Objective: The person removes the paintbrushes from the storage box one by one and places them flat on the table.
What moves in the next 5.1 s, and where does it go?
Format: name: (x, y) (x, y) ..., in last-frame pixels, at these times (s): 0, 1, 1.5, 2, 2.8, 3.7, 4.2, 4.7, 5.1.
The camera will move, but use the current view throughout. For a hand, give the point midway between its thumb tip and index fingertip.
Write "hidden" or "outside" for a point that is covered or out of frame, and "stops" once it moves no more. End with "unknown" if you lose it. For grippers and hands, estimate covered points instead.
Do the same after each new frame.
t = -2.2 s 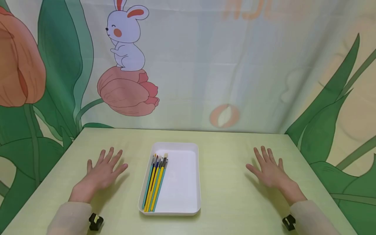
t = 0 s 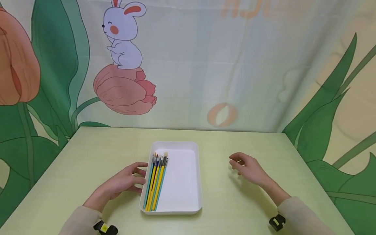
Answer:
white plastic tray: (172, 178) (179, 177) (183, 177) (189, 177) (193, 178) stops
thick yellow paintbrush with pale bristles: (159, 180) (159, 180) (159, 180) (159, 180) (159, 180) (159, 180) (175, 181) (172, 181) (171, 181)
left hand: (149, 166) (154, 166) (158, 166) (163, 166) (167, 167) (167, 167) (167, 167) (167, 168) (167, 170)
right hand: (221, 155) (205, 151) (197, 156) (191, 161) (185, 164) (178, 164) (171, 165) stops

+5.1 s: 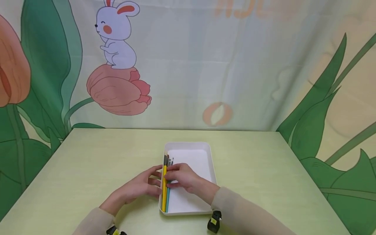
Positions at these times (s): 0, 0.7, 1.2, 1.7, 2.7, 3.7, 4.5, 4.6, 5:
white plastic tray: (188, 178) (189, 178) (188, 178) (188, 179) (187, 177) (183, 176) (178, 175) stops
thick yellow paintbrush with pale bristles: (164, 181) (165, 180) (168, 179) (172, 178) (185, 173) (196, 170) (210, 167) (212, 167) (218, 169)
left hand: (163, 171) (163, 170) (163, 168) (163, 168) (161, 167) (157, 167) (153, 167) stops
right hand: (164, 166) (162, 167) (164, 166) (168, 164) (178, 159) (188, 157) (201, 155) (203, 155) (208, 156)

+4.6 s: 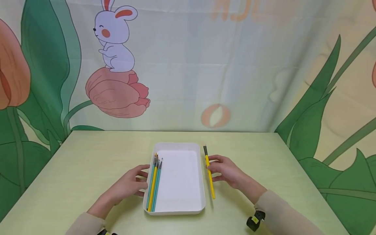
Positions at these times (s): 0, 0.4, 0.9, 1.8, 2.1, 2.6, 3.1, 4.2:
thick yellow paintbrush with pale bristles: (209, 170) (215, 172) (222, 174) (232, 171) (234, 172) stops
right hand: (201, 158) (206, 159) (213, 160) (222, 159) (223, 161) (225, 163) (226, 163) (225, 158)

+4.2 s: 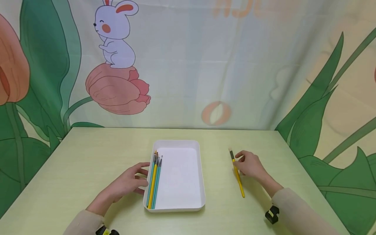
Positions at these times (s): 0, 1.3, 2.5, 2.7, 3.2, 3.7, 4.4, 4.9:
thin yellow paintbrush with red-brown bristles: (154, 180) (154, 180) (154, 180) (154, 180) (154, 180) (154, 180) (160, 176) (159, 174)
right hand: (225, 156) (199, 149) (175, 157) (174, 157) (170, 158) (166, 160) (161, 165) (158, 165)

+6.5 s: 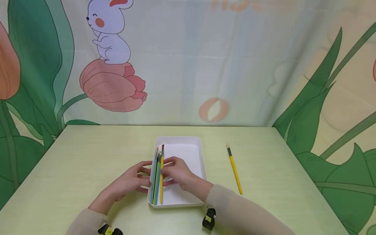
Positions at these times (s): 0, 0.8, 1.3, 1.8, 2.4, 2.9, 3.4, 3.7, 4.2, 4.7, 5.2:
thin yellow paintbrush with red-brown bristles: (162, 174) (174, 173) (182, 173) (189, 173) (198, 172) (207, 172) (216, 171) (219, 172) (222, 173) stops
right hand: (160, 161) (171, 160) (177, 161) (183, 160) (191, 159) (199, 160) (207, 160) (210, 160) (213, 161) stops

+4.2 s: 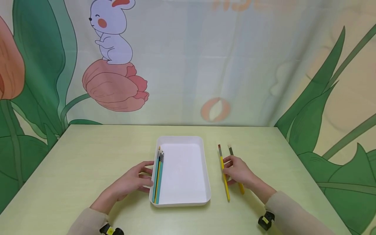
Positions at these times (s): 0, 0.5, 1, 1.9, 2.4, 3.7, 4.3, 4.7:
right hand: (214, 161) (216, 162) (217, 162) (215, 154) (201, 149) (173, 163) (167, 162) (164, 164)

